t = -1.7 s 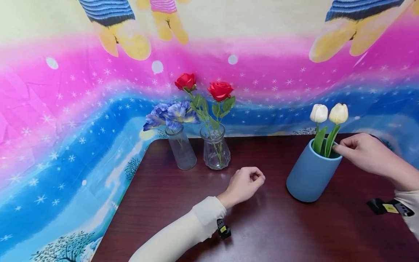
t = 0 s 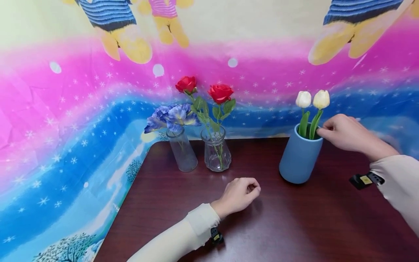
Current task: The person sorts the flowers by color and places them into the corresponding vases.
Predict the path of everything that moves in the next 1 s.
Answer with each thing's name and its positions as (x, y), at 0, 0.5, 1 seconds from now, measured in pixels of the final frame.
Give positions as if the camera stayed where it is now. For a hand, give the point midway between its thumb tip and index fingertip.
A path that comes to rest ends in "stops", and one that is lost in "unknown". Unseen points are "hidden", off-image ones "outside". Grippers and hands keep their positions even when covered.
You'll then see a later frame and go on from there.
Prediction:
blue vase with white tulips: (301, 154) (294, 147) (292, 146)
right hand: (329, 134) (321, 128) (318, 127)

